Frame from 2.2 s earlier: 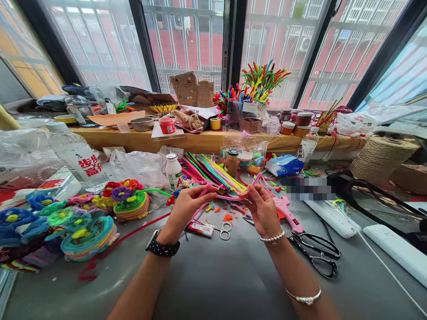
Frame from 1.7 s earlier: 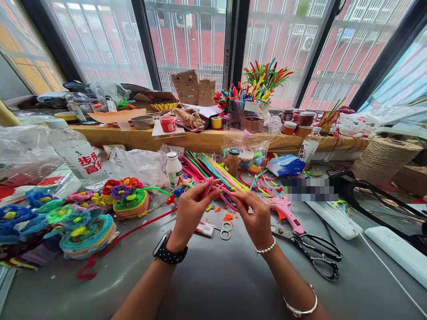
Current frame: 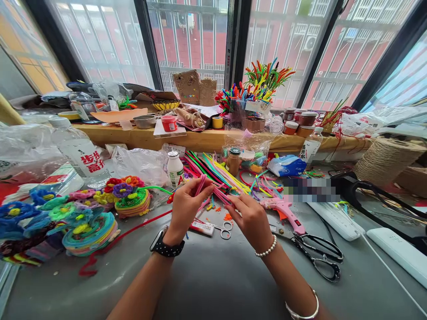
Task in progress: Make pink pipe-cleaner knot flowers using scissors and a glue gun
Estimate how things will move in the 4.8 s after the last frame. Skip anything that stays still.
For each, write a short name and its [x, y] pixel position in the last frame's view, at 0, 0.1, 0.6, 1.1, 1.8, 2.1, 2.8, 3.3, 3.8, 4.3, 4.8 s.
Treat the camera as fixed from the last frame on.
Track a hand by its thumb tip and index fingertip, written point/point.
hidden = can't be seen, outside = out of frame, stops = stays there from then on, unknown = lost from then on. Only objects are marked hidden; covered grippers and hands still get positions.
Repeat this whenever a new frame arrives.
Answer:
bunch of folded pink pipe cleaners: [202, 185] [202, 185] [217, 187] [221, 193] [223, 199] [226, 200] [227, 205] [226, 203] [229, 201] [198, 182] [198, 195]
left hand: [214, 188]/[213, 184] [214, 188]/[212, 183] [220, 189]/[220, 190] [223, 194]/[228, 192] [232, 206]/[231, 203] [233, 207]/[232, 206] [230, 207]/[231, 213] [232, 208]/[228, 209] [234, 209]/[231, 216] [201, 186]/[204, 189] [202, 208]/[200, 202]
right hand: [229, 205]/[227, 198] [230, 203]/[226, 198] [245, 190]/[241, 189] [240, 197]/[235, 189] [237, 198]/[235, 197] [235, 199]/[233, 199] [233, 202]/[225, 194] [236, 200]/[228, 197] [235, 201]/[228, 198] [219, 215]/[212, 199] [214, 220]/[207, 216]

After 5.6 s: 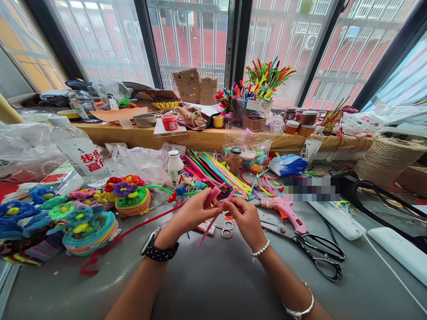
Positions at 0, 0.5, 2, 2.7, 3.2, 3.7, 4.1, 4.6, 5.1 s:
bunch of folded pink pipe cleaners: [213, 196] [210, 186] [204, 184] [214, 186] [217, 185] [218, 185] [217, 186] [209, 182] [216, 186]
long pink pipe cleaner: [211, 224] [228, 192] [228, 200] [243, 227] [244, 230] [245, 232] [245, 232] [241, 216] [237, 196]
left hand: [224, 207]/[215, 205] [227, 196]/[220, 192] [220, 191]/[213, 185] [222, 193]/[218, 185] [224, 195]/[223, 184] [222, 196]/[222, 187] [222, 195]/[222, 186] [218, 185]/[217, 188] [223, 188]/[223, 197]
right hand: [225, 203]/[221, 206] [232, 199]/[230, 201] [233, 202]/[230, 205] [228, 203]/[228, 211] [227, 206]/[229, 215] [227, 208]/[228, 216] [227, 208]/[229, 216] [231, 201]/[230, 206] [237, 197]/[238, 202]

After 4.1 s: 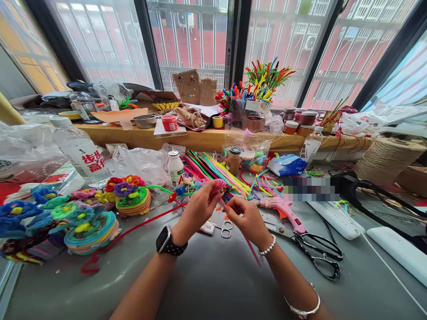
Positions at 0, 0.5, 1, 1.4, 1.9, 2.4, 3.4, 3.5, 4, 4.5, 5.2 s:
bunch of folded pink pipe cleaners: [216, 186] [208, 182] [215, 186] [220, 193] [225, 199] [227, 199] [222, 191] [222, 190] [221, 195] [225, 194] [229, 195]
long pink pipe cleaner: [243, 231] [240, 215] [236, 196] [237, 200] [236, 200] hidden hidden hidden hidden hidden hidden
left hand: [221, 195]/[221, 186] [217, 185]/[216, 188] [222, 188]/[222, 196] [225, 194]/[227, 202] [230, 201]/[235, 208] [229, 205]/[232, 210] [226, 193]/[229, 199] [225, 191]/[227, 198] [221, 191]/[225, 203] [230, 197]/[231, 207] [231, 198]/[232, 208]
right hand: [226, 207]/[228, 215] [230, 200]/[229, 206] [236, 197]/[237, 202] [237, 198]/[236, 203] [236, 196]/[231, 203] [236, 195]/[235, 208] [229, 197]/[225, 199] [228, 196]/[225, 199] [229, 202]/[228, 207] [233, 202]/[233, 208] [235, 204]/[231, 193]

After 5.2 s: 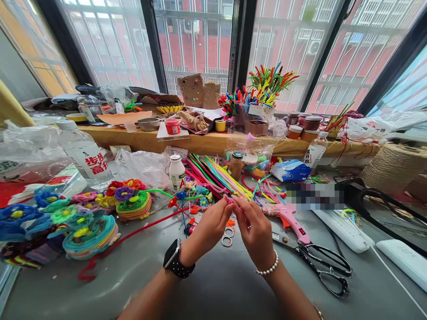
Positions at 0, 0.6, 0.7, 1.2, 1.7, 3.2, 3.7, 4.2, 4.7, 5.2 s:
bunch of folded pink pipe cleaners: [231, 202] [230, 202] [231, 202] [232, 202] [229, 202] [233, 206] [232, 210] [233, 211] [236, 213] [241, 220]
long pink pipe cleaner: hidden hidden hidden hidden [257, 247] hidden hidden hidden hidden [264, 240]
left hand: [234, 205]/[234, 215] [235, 208]/[235, 221] [235, 207]/[234, 219] [236, 206]/[241, 211] [232, 210]/[237, 212] [232, 210]/[236, 214] [231, 210]/[232, 217] [231, 213]/[234, 216] [230, 214]/[237, 216] [236, 221]/[240, 225]
right hand: [238, 212]/[233, 200] [240, 212]/[234, 202] [241, 211]/[237, 205] [241, 209]/[241, 211] [240, 216]/[228, 204] [245, 211]/[237, 209] [242, 213]/[240, 217] [242, 213]/[239, 218] [240, 213]/[238, 221] [243, 208]/[240, 230]

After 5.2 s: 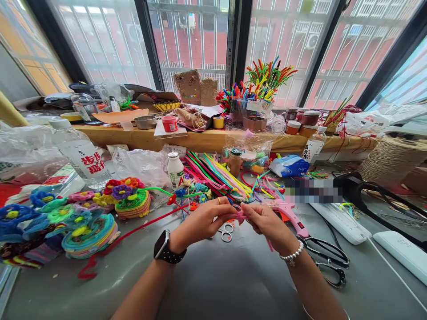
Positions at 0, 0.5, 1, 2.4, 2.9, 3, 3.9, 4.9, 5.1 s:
bunch of folded pink pipe cleaners: [240, 215] [237, 218] [237, 217] [225, 218] [222, 215] [222, 215] [218, 194] [219, 199] [219, 195]
long pink pipe cleaner: [263, 235] [263, 236] [263, 236] hidden hidden hidden [251, 233] [245, 249] [241, 249]
left hand: [234, 217]/[239, 221] [235, 217]/[235, 227] [235, 215]/[236, 226] [228, 217]/[218, 227] [225, 215]/[214, 225] [225, 213]/[215, 226] [232, 202]/[224, 211] [232, 214]/[229, 216] [232, 212]/[233, 211]
right hand: [241, 204]/[239, 225] [234, 224]/[238, 231] [242, 209]/[235, 230] [230, 221]/[234, 227] [228, 218]/[230, 222] [227, 217]/[227, 216] [228, 217]/[232, 221] [234, 223]/[235, 230] [234, 220]/[236, 229]

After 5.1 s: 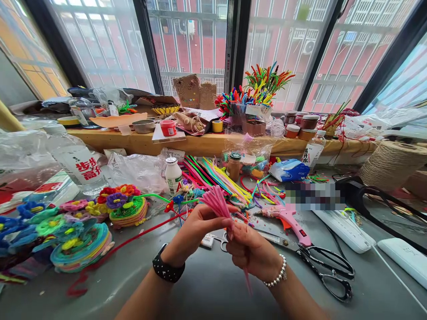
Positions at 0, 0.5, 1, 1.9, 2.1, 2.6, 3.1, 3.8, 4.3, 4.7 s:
bunch of folded pink pipe cleaners: [218, 204] [220, 203] [218, 203] [220, 204] [219, 203] [217, 209] [218, 206] [216, 202] [213, 198] [220, 194]
long pink pipe cleaner: [242, 262] [243, 249] [238, 230] [241, 253] [243, 260] [244, 259] [249, 251] [248, 250] [246, 249] [245, 246]
left hand: [232, 222]/[233, 221] [233, 217]/[232, 226] [234, 214]/[231, 221] [230, 214]/[230, 220] [228, 216]/[235, 213] [228, 222]/[228, 226] [232, 219]/[231, 223] [232, 212]/[231, 215] [224, 204]/[222, 193] [230, 210]/[228, 208]
right hand: [234, 231]/[236, 240] [231, 233]/[237, 237] [226, 227]/[232, 237] [222, 235]/[230, 246] [228, 230]/[229, 244] [226, 232]/[230, 245] [225, 232]/[229, 242] [231, 220]/[224, 233] [232, 217]/[221, 224] [231, 218]/[222, 227]

